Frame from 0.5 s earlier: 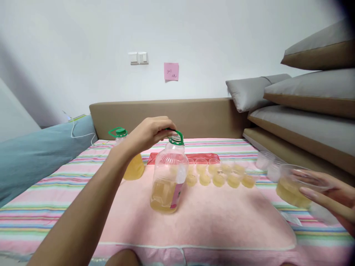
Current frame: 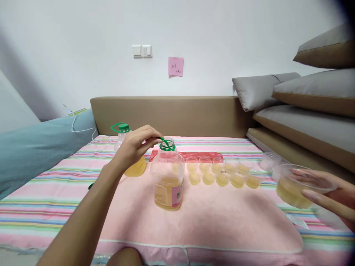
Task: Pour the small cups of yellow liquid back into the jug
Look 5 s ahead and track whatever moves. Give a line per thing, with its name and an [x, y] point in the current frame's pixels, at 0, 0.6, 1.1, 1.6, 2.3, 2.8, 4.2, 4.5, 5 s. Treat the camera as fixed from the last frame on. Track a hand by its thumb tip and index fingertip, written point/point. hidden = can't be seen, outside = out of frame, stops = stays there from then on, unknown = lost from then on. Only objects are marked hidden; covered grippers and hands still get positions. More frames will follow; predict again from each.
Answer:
open plastic jug with green handle and pink label: [168, 178] [164, 186] [162, 185] [161, 185] [164, 186] stops
small clear plastic cup: hidden [280, 181] [251, 167] [203, 152] [189, 149] [188, 145] [186, 144] stops
left hand: [163, 139]/[162, 142] [154, 158]/[157, 153] [154, 158]/[154, 150] [163, 164]/[167, 156] [177, 172]/[171, 155] stops

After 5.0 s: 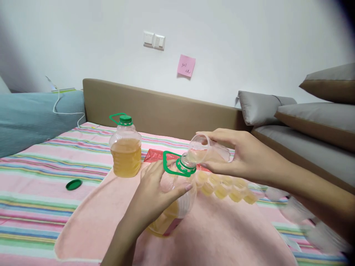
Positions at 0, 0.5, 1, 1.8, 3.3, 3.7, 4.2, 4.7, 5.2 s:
small clear plastic cup: [210, 151] [210, 150] [211, 149] [205, 146] [198, 142] stops
right hand: [203, 164]/[194, 148] [203, 163]/[194, 145] [202, 162]/[190, 136] [202, 155]/[188, 144] [201, 149]/[179, 140] [203, 147]/[177, 142] [203, 146]/[177, 142] [206, 145]/[178, 145] [203, 142]/[179, 141]

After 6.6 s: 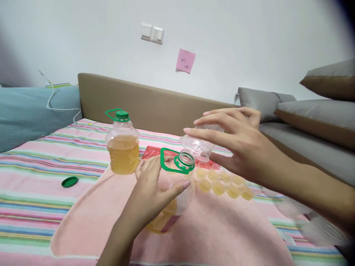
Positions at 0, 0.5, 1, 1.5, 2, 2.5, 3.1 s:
right hand: [206, 143]/[186, 133] [205, 140]/[182, 139] [203, 138]/[182, 139] [206, 136]/[181, 137] [203, 137]/[179, 145] [199, 137]/[179, 145] [199, 145]/[188, 127]

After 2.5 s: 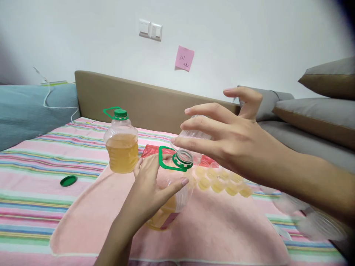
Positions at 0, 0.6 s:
small clear plastic cup: [192, 140] [199, 137]
right hand: [198, 135]/[177, 143] [198, 143]/[186, 125]

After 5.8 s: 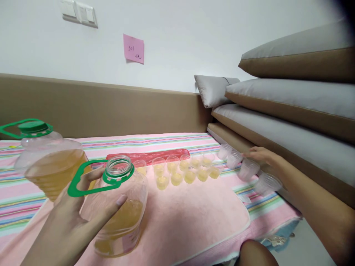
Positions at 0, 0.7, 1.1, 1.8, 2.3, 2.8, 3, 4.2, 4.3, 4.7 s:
open plastic jug with green handle and pink label: [118, 209] [116, 212] [116, 211] [116, 212] [115, 216] [111, 221] stops
small clear plastic cup: [215, 171] [215, 171] [215, 171] [215, 173] [228, 162] [180, 151] [155, 158] [138, 158] stops
left hand: [121, 191]/[111, 169] [117, 190]/[110, 167] [120, 190]/[111, 168] [119, 189]/[108, 168] [123, 193]/[111, 171] [126, 194]/[115, 174] [127, 195]/[117, 176] [129, 195]/[119, 177] [129, 195]/[119, 177] [129, 194]/[118, 173]
right hand: [244, 140]/[247, 143] [220, 180]/[224, 184] [216, 174]/[222, 169] [214, 169]/[216, 168] [227, 163]/[229, 156] [177, 154]/[176, 140] [150, 167]/[153, 146] [134, 174]/[132, 148] [135, 173]/[132, 150] [136, 170]/[136, 154]

